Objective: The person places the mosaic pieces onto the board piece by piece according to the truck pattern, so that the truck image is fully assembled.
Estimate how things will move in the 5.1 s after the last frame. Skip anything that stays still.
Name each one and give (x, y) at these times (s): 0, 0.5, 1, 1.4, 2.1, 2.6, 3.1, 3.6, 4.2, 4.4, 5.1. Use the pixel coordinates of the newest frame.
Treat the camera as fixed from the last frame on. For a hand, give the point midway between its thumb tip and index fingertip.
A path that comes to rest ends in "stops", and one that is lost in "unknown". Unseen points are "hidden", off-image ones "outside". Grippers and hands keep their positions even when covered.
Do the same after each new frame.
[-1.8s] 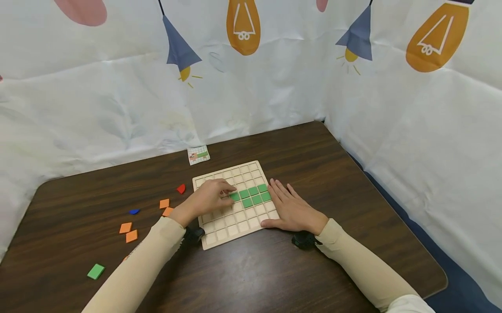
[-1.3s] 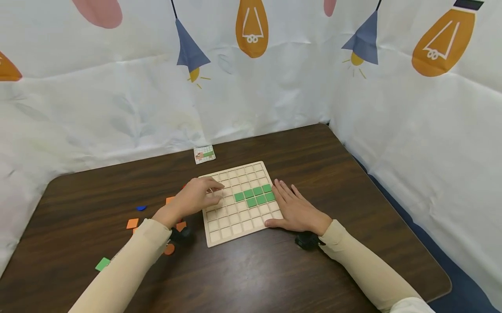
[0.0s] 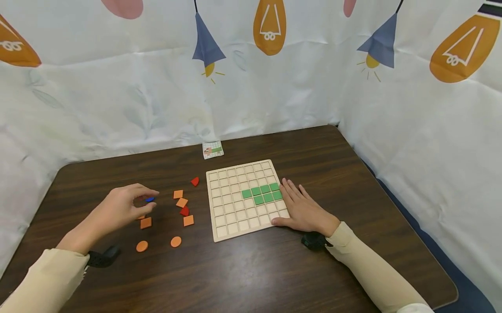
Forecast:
green square tile: (112, 255) (112, 255) (112, 255) (112, 255) (112, 257) (113, 256) (122, 242) (139, 229) (165, 216) (174, 212) (202, 205)
left hand: (146, 202) (123, 224) (112, 245) (103, 260) (99, 263) (102, 261) (112, 247) (129, 233) (156, 221) (164, 217) (194, 209)

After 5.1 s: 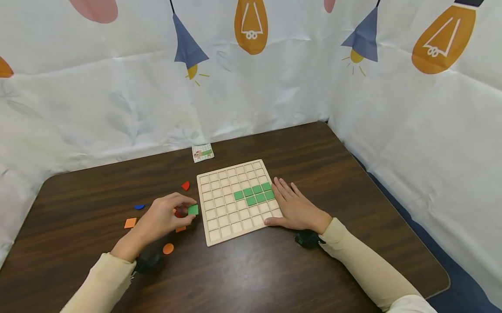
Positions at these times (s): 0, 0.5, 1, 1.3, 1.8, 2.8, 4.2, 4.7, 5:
green square tile: (193, 210) (211, 207) (225, 204) (233, 204) (239, 203) stops
left hand: (184, 214) (204, 211) (220, 208) (227, 207) (234, 206) (235, 206) (200, 201) (179, 206) (173, 213)

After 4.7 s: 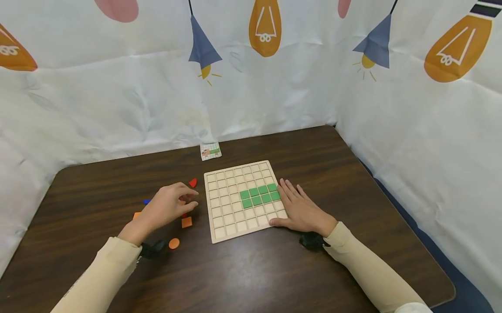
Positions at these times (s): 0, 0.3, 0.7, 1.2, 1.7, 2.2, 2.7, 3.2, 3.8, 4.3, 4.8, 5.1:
orange square tile: (187, 223) (187, 223) (187, 223) (187, 223) (187, 221) (186, 222) (187, 221) (188, 220) (200, 211) (213, 205) (226, 204) (232, 204)
left hand: (187, 203) (181, 210) (181, 219) (179, 222) (179, 224) (177, 225) (178, 224) (179, 222) (191, 214) (207, 208) (219, 206) (225, 206)

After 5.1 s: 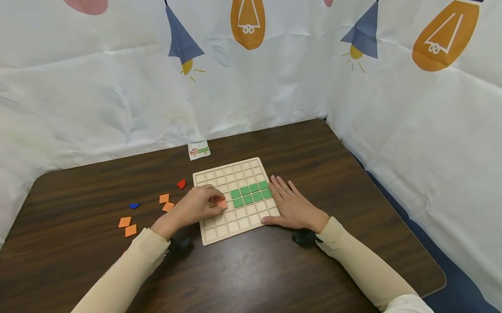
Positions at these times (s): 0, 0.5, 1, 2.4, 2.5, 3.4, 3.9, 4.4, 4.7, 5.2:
left hand: (215, 207) (220, 207) (222, 208) (188, 202) (181, 202) (160, 208) stops

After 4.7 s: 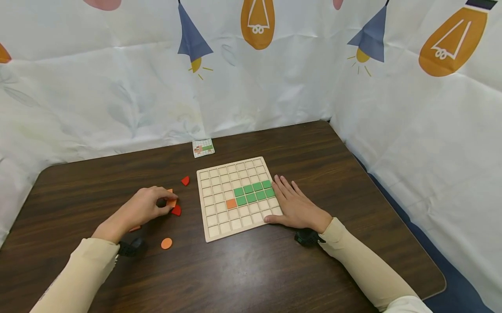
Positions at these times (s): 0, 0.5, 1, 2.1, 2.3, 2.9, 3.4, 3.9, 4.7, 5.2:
orange square tile: (172, 203) (171, 203) (170, 203) (187, 201) (193, 200) (205, 196) (218, 193) (227, 193) stops
left hand: (165, 204) (164, 205) (162, 205) (181, 202) (186, 202) (202, 199) (213, 195) (222, 195) stops

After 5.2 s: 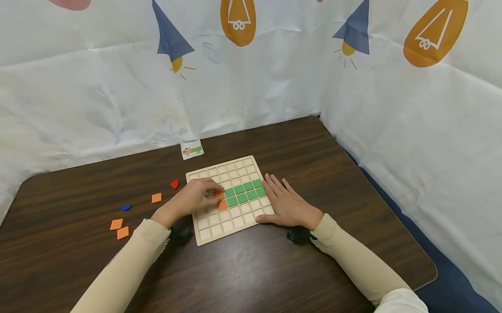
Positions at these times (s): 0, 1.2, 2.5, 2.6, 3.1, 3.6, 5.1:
orange square tile: (157, 197) (157, 197) (157, 197) (157, 197) (155, 196) (154, 195) (188, 187)
left hand: (214, 197) (213, 196) (150, 195) (150, 196) (147, 197) (148, 196) (182, 188)

